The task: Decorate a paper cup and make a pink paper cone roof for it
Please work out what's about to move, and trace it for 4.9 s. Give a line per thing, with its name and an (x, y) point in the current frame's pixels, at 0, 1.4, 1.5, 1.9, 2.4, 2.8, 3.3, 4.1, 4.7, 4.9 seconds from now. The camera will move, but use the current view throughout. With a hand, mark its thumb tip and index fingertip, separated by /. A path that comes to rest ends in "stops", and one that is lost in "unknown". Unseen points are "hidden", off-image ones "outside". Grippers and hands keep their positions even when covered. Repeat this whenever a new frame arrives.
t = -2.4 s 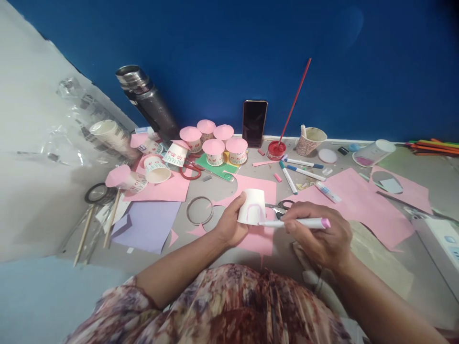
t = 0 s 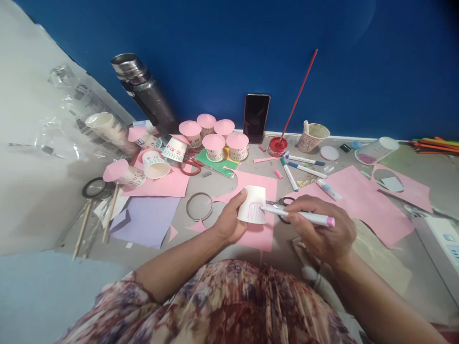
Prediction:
white paper cup with pink drawing: (252, 205) (252, 205) (253, 207) (253, 207) (254, 206) (254, 206) (252, 203) (249, 201) (245, 198) (245, 198)
white marker with pink end: (298, 215) (296, 221) (294, 218) (294, 217) (295, 216) (295, 218) (309, 197) (297, 191) (305, 183) (289, 208)
left hand: (247, 187)/(258, 193) (249, 188)/(257, 194) (250, 189)/(255, 196) (252, 191)/(255, 196) (253, 191)/(256, 195) (250, 189)/(256, 194) (245, 184)/(261, 192) (240, 183)/(257, 190) (240, 182)/(246, 187) (241, 183)/(247, 188)
right hand: (290, 212)/(286, 217) (287, 219)/(284, 221) (285, 218)/(282, 218) (284, 216)/(281, 218) (286, 214)/(284, 219) (286, 216)/(283, 219) (308, 195)/(299, 194) (301, 181)/(295, 188) (296, 179)/(294, 184) (280, 206)/(277, 207)

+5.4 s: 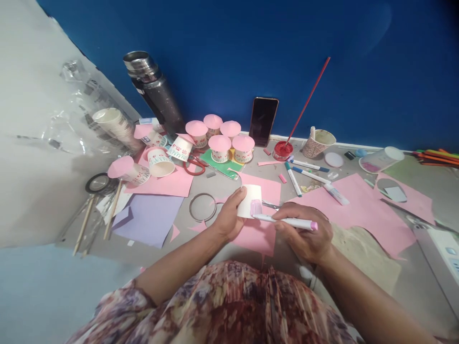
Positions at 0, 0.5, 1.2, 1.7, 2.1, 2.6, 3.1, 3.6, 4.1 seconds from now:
white marker with pink end: (285, 221) (285, 220) (287, 219) (290, 215) (295, 212) (296, 212) (301, 208) (277, 186) (274, 188)
left hand: (248, 186)/(251, 191) (249, 188)/(251, 193) (251, 189)/(253, 194) (251, 189)/(255, 193) (249, 188)/(258, 193) (248, 189)/(258, 193) (243, 185)/(262, 192) (242, 185)/(260, 192) (256, 221)/(255, 175)
right hand: (277, 219)/(274, 221) (277, 217)/(272, 219) (278, 215)/(275, 217) (280, 211)/(276, 213) (285, 207)/(281, 210) (288, 207)/(282, 211) (295, 201)/(290, 206) (260, 221)/(268, 184) (257, 220)/(264, 186)

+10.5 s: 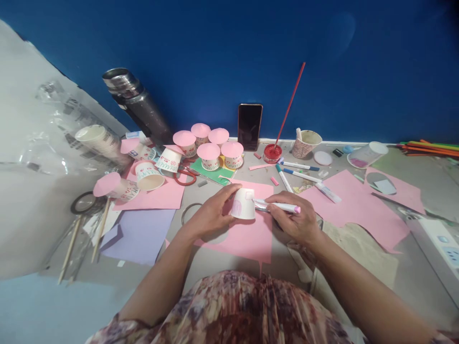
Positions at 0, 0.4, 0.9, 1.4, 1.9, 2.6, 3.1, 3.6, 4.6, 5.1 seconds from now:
white paper cup with pink drawing: (243, 204) (243, 205) (244, 205) (244, 205) (244, 205) (244, 204) (244, 204) (248, 197) (249, 196) (245, 192)
white marker with pink end: (277, 205) (277, 205) (276, 204) (278, 202) (277, 204) (276, 205) (274, 196) (279, 196) (276, 196) (276, 194)
left hand: (243, 216)/(244, 187) (243, 216)/(244, 187) (242, 217)/(246, 188) (242, 217)/(246, 189) (243, 217)/(246, 189) (242, 217)/(245, 188) (250, 222)/(246, 190) (251, 216)/(238, 186) (251, 213)/(238, 181) (248, 209)/(233, 179)
right hand: (269, 203)/(265, 205) (270, 203)/(265, 203) (269, 202)/(264, 204) (270, 200)/(266, 202) (270, 201)/(265, 204) (268, 204)/(264, 206) (260, 209)/(263, 193) (269, 200)/(271, 192) stops

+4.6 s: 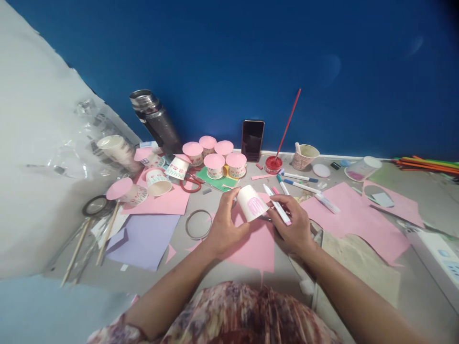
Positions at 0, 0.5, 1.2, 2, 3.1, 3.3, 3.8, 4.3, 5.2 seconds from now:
white paper cup with pink drawing: (252, 204) (247, 199) (251, 210) (251, 211) (254, 201) (258, 202) (270, 211) (269, 226) (251, 211)
white marker with pink end: (277, 204) (277, 202) (276, 216) (274, 216) (280, 205) (285, 204) (297, 202) (288, 205) (286, 220)
left hand: (253, 220)/(241, 189) (250, 216)/(237, 187) (244, 224)/(253, 197) (245, 223)/(251, 196) (265, 224)/(240, 200) (258, 218)/(245, 203) (264, 228)/(252, 218) (265, 250)/(265, 204) (246, 228)/(250, 196)
right hand: (271, 207)/(270, 201) (269, 207)/(271, 199) (266, 217)/(263, 212) (266, 217)/(261, 212) (268, 211)/(271, 205) (277, 205)/(278, 202) (286, 200)/(287, 199) (278, 203)/(278, 202) (276, 219)/(274, 221)

